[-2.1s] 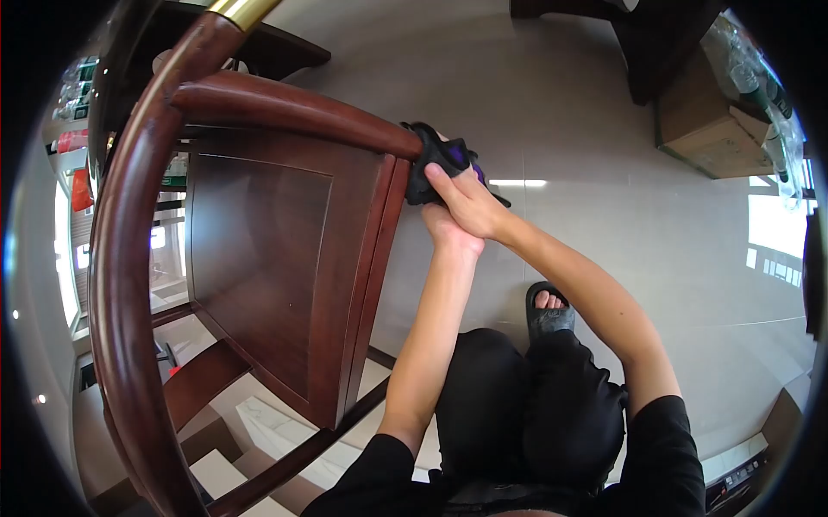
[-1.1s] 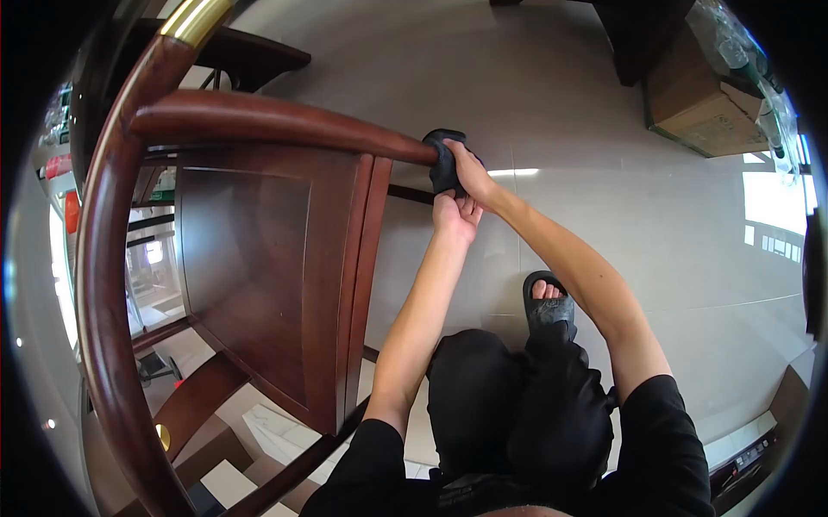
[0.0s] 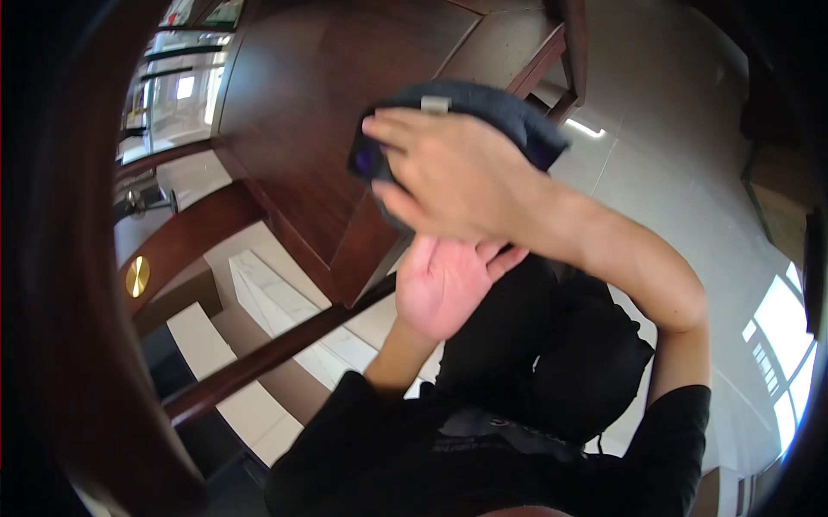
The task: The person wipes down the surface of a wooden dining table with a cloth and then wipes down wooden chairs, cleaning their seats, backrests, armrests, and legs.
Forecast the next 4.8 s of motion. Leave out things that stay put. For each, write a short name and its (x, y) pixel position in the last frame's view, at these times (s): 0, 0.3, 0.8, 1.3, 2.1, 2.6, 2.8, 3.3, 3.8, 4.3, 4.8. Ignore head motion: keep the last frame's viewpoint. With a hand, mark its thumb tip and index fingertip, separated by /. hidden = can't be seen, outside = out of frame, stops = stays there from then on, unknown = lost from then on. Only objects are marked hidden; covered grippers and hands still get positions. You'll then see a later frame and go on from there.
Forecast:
purple and dark gray cleaning cloth: (455, 129) (450, 167) (477, 139) (458, 178) (563, 147) (536, 123) (550, 106) (543, 105) (483, 196) (562, 145) (588, 65)
left hand: (419, 222)/(478, 194) (424, 256)/(488, 216) (458, 178)/(498, 150) (420, 267)/(439, 232) (520, 233)/(531, 193) (528, 131)/(515, 119) (554, 109)/(542, 92) (531, 104)/(526, 96) (459, 228)/(450, 221) (546, 181)/(551, 170) (494, 224)/(491, 194)
right hand: (383, 205)/(398, 168) (399, 282)/(399, 255) (461, 211)/(401, 193) (405, 281)/(404, 248) (621, 142)/(585, 105) (564, 113)/(575, 110) (572, 105)/(575, 112) (553, 101)/(565, 103) (475, 227)/(467, 213) (570, 156)/(558, 146) (586, 70)/(598, 62)

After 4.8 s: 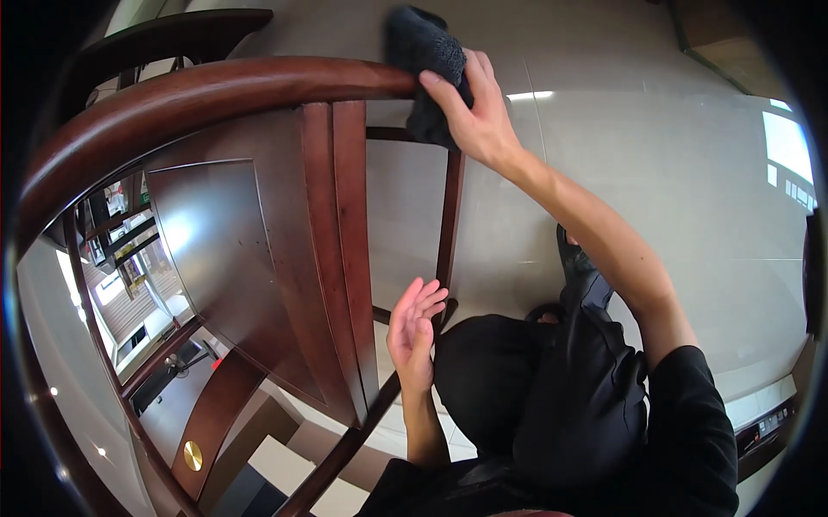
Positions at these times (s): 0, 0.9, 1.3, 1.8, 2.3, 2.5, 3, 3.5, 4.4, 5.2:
purple and dark gray cleaning cloth: (428, 71) (259, 377) (237, 377) (257, 396) (277, 369) (290, 396) (292, 494) (270, 503) (311, 433) (336, 399)
left hand: (431, 314)/(422, 276) (338, 368)/(300, 359) (395, 439)/(349, 443) (315, 466)/(298, 461) (315, 487)/(296, 463) (312, 492)/(301, 460) outside/(308, 503) outside (339, 493)/(344, 452) (426, 496)/(419, 446)
right hand: (425, 82)/(441, 56) (329, 432)/(292, 378) (278, 403)/(242, 384) (299, 420)/(277, 408) (269, 380)/(255, 360) (261, 401)/(270, 382) (264, 485)/(270, 470) (299, 483)/(283, 487) (302, 432)/(294, 424) (331, 405)/(315, 393)

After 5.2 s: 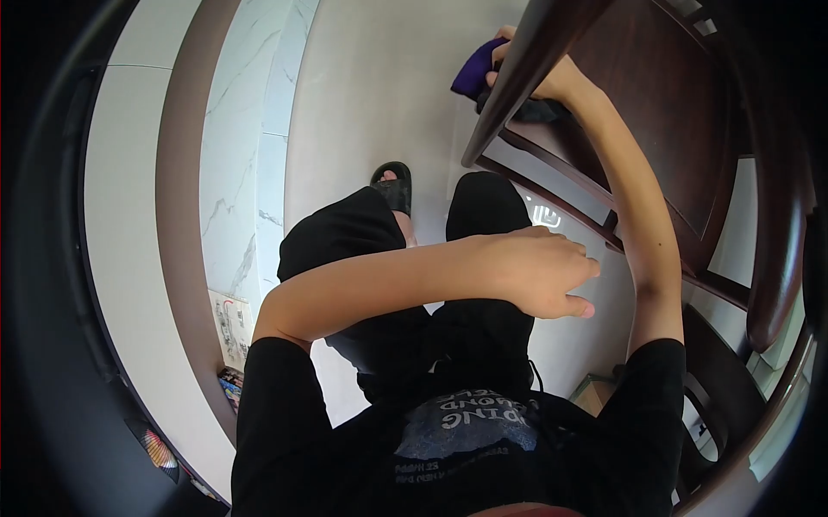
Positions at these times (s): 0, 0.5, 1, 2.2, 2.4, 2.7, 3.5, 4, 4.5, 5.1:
purple and dark gray cleaning cloth: (494, 80) (508, 82) (594, 187) (492, 154) (489, 152) (477, 149) (478, 160) (482, 170) (496, 165) (531, 195)
left hand: (584, 308)/(578, 271) (546, 260)/(526, 227) (477, 85)/(470, 82) (431, 94)/(452, 103) (484, 85)/(492, 102) (486, 97)/(487, 124) (462, 141)/(452, 145) (468, 124)/(472, 149) (514, 159)/(486, 172) (578, 187)/(516, 80)
right hand: (490, 72)/(505, 56) (540, 114)/(545, 98) (578, 220)/(601, 199) (487, 189)/(524, 174) (488, 169)/(500, 161) (504, 146)/(492, 141) (488, 152)/(488, 155) (501, 162)/(509, 151) (507, 160)/(505, 157) (513, 180)/(514, 174)

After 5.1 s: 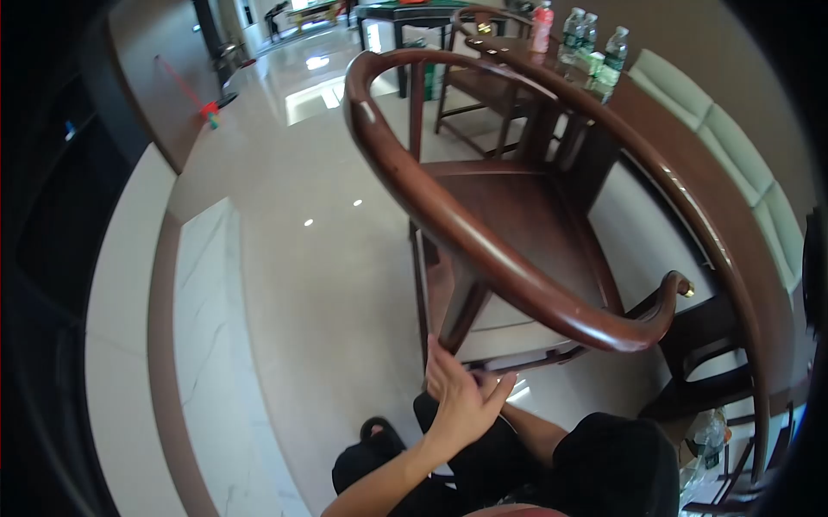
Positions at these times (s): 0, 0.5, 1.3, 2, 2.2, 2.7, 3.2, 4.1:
purple and dark gray cleaning cloth: (484, 380) (453, 403) (292, 74) (375, 53) (394, 56) (423, 53) (486, 82) (471, 107)
left hand: (507, 375)/(441, 341) (451, 416)/(427, 379) unknown
right hand: (465, 379)/(463, 375) (445, 427)/(448, 420) (299, 39)/(333, 51) (370, 40)/(409, 49) (397, 45)/(427, 54) (430, 46)/(461, 56) (495, 66)/(520, 81) (451, 63)/(484, 65)

